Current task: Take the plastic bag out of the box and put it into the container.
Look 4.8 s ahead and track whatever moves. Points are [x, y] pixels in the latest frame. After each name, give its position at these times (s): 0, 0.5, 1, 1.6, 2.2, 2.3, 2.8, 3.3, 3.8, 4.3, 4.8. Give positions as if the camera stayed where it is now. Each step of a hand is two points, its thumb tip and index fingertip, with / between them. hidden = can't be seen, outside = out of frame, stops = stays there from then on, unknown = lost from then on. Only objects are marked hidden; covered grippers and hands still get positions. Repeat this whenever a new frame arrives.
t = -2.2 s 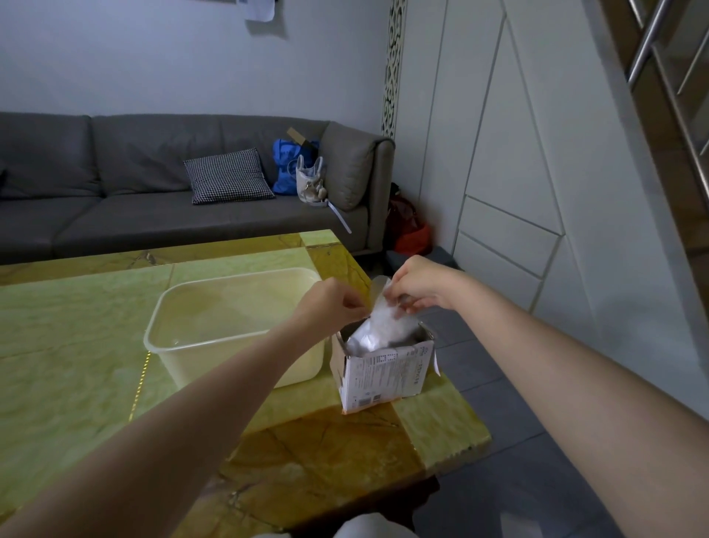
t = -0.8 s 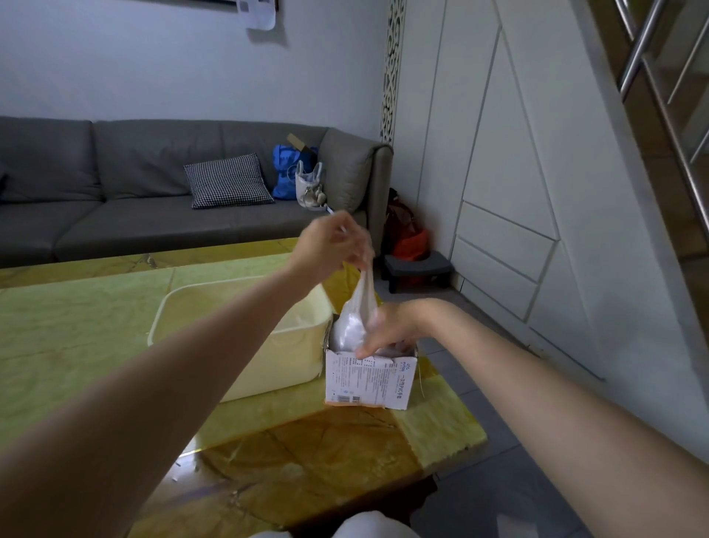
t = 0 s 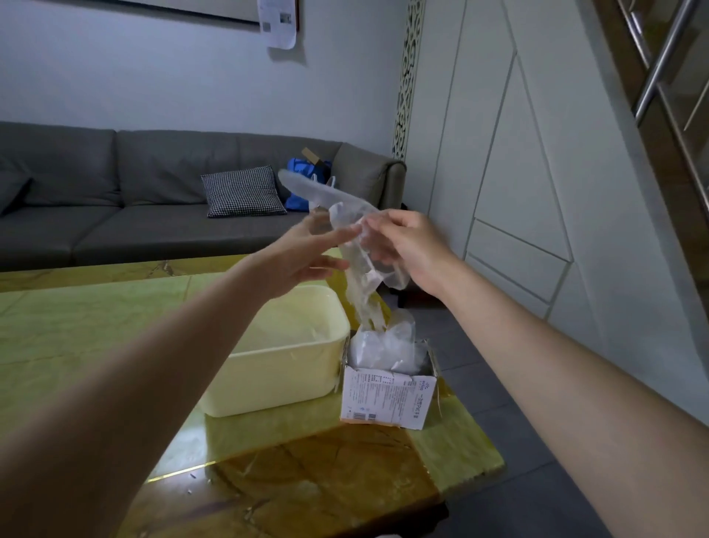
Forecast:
clear thin plastic bag: [357, 238] [285, 266] [258, 323] [281, 338] [275, 338] stops
clear thin plastic bag: hidden hidden hidden hidden hidden hidden [378, 345] [368, 308] [378, 287] [357, 268] [358, 292]
left hand: [360, 226]/[354, 226] [279, 269]/[265, 279] [218, 296]/[212, 275] [249, 362]/[267, 325] [277, 314]/[286, 304] [306, 307]/[318, 302] [368, 327]/[362, 321] [356, 260]/[352, 266] [347, 232]/[343, 234] [308, 216]/[304, 220] [323, 251]/[318, 251]
right hand: [369, 216]/[361, 227] [318, 211]/[324, 241] [315, 284]/[320, 294] [286, 292]/[281, 285] [311, 299]/[314, 300] [328, 294]/[340, 299] [362, 341]/[374, 340] [370, 363]/[378, 353] [385, 237]/[382, 243] [364, 239]/[368, 239] [378, 272]/[380, 259]

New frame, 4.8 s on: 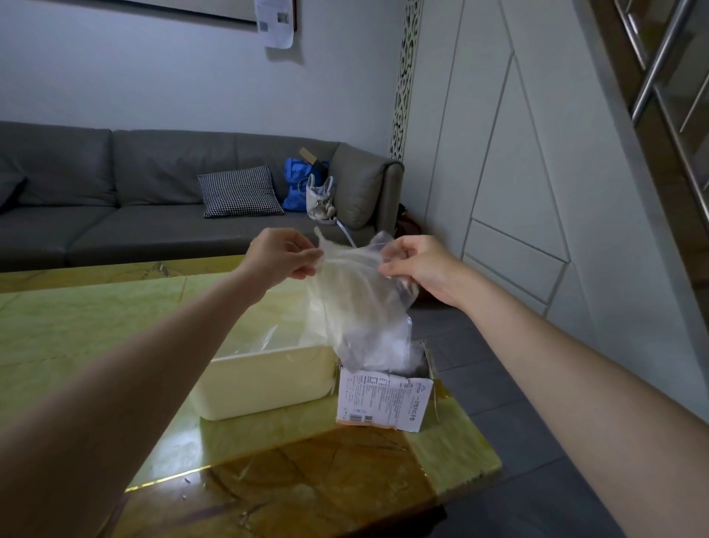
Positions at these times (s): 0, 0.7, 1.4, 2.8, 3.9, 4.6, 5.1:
clear thin plastic bag: [357, 294] [348, 278] [340, 270] [244, 332] [283, 338] stops
clear thin plastic bag: hidden hidden hidden hidden [363, 334] [355, 275] [303, 261]
left hand: [321, 252]/[315, 252] [321, 249]/[321, 258] [328, 252]/[330, 260] [242, 363]/[265, 326] [355, 306]/[352, 310] [335, 228]/[332, 239] [286, 264]/[289, 266]
right hand: [377, 274]/[379, 260] [360, 371]/[354, 370] [339, 240]/[345, 244] [299, 355]/[300, 355] [344, 324]/[357, 330] [366, 279]/[370, 273] [321, 287]/[325, 288]

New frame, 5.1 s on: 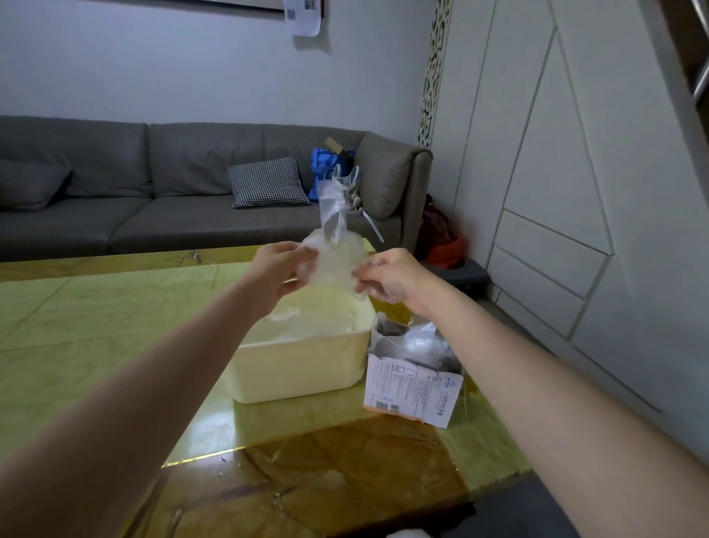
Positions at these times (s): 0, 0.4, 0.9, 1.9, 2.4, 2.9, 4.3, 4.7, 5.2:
clear thin plastic bag: [335, 250] [326, 263] [340, 195] [299, 271] [305, 317] [295, 330] stops
clear thin plastic bag: hidden hidden hidden hidden hidden hidden [407, 299] [389, 283] [312, 267]
left hand: [317, 252]/[320, 254] [282, 241]/[286, 246] [278, 242]/[293, 242] [286, 272]/[275, 275] [291, 329]/[298, 298] [267, 353]/[294, 316] [356, 252]/[351, 254] [355, 280]/[352, 279] [254, 260]/[251, 267]
right hand: [352, 276]/[357, 277] [375, 245]/[379, 262] [331, 243]/[335, 245] [342, 224]/[343, 239] [339, 291]/[331, 293] [334, 335]/[325, 324] [394, 208]/[380, 262] [365, 208]/[368, 210] [369, 224]/[366, 236]

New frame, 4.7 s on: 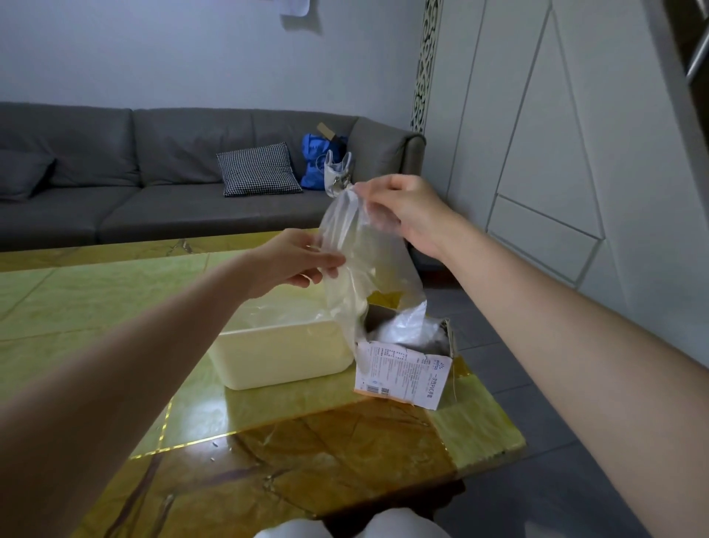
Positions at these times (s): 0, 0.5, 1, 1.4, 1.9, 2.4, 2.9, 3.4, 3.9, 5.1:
clear thin plastic bag: [368, 261] [289, 247] [267, 277] [263, 292] [253, 295] [317, 311] [317, 311] [317, 311] [317, 311] hidden
clear thin plastic bag: hidden hidden hidden hidden hidden hidden [402, 321] [390, 311] [378, 248] [286, 290]
left hand: [343, 264]/[340, 263] [240, 246]/[238, 253] [267, 330]/[282, 283] [246, 340]/[272, 302] [254, 340]/[271, 301] [237, 339]/[255, 313] [363, 307]/[373, 296] [375, 292]/[377, 295] [329, 207]/[338, 213] [281, 317]/[295, 264]
right hand: [352, 190]/[356, 193] [357, 208]/[355, 220] [327, 274]/[321, 278] [328, 286]/[321, 285] [303, 331]/[307, 311] [309, 322]/[316, 302] [396, 315]/[416, 303] [386, 277]/[397, 312] [410, 189]/[373, 244] [334, 271]/[324, 278]

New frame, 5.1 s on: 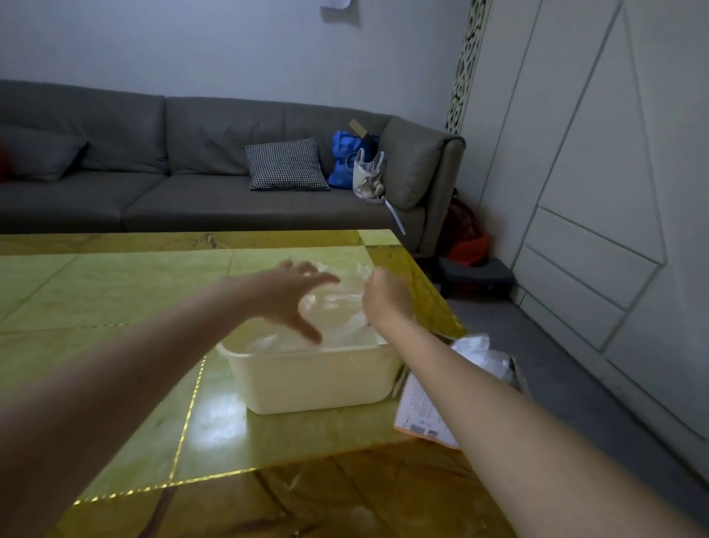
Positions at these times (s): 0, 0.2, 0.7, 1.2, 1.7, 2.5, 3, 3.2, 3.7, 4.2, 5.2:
clear thin plastic bag: [336, 311] [336, 327] [320, 338] [327, 337] [295, 331] [295, 331] [295, 331] [295, 331] [295, 331] [295, 331] hidden
clear thin plastic bag: hidden hidden hidden hidden hidden [527, 397] [504, 377] [525, 360] [561, 337] [561, 265] [311, 303]
left hand: [321, 337]/[338, 275] [284, 359]/[305, 311] [292, 348]/[307, 311] [282, 356]/[293, 349] [409, 324]/[416, 312] [448, 357]/[449, 358] [446, 317]/[439, 316] [455, 279]/[448, 280] [469, 295]/[461, 285] [446, 268]/[434, 242] [259, 264]/[246, 251]
right hand: [380, 286]/[368, 293] [381, 300]/[372, 300] [343, 344]/[349, 317] [361, 343]/[358, 335] [439, 333]/[480, 330] [479, 329]/[463, 336] [474, 358]/[466, 366] [438, 436]/[457, 427] [475, 279]/[473, 289] [504, 190]/[494, 184] [373, 279]/[374, 250]

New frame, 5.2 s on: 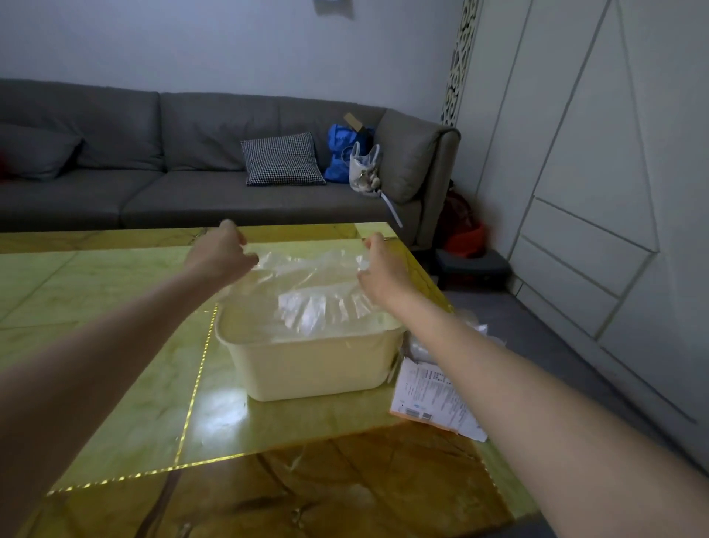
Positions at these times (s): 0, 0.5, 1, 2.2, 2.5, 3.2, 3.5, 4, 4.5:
clear thin plastic bag: [305, 291] [325, 320] [318, 329] [343, 327] stops
clear thin plastic bag: hidden hidden hidden [446, 325] [451, 325] [450, 246] [428, 249] [438, 262] [317, 282]
right hand: [367, 269]/[368, 240] [369, 285]/[347, 264] [349, 329]/[344, 315] [478, 365]/[446, 346] [457, 319]/[446, 308] [453, 359]/[444, 355] [466, 276]/[463, 265] [435, 193]/[440, 188] [388, 232]/[383, 235]

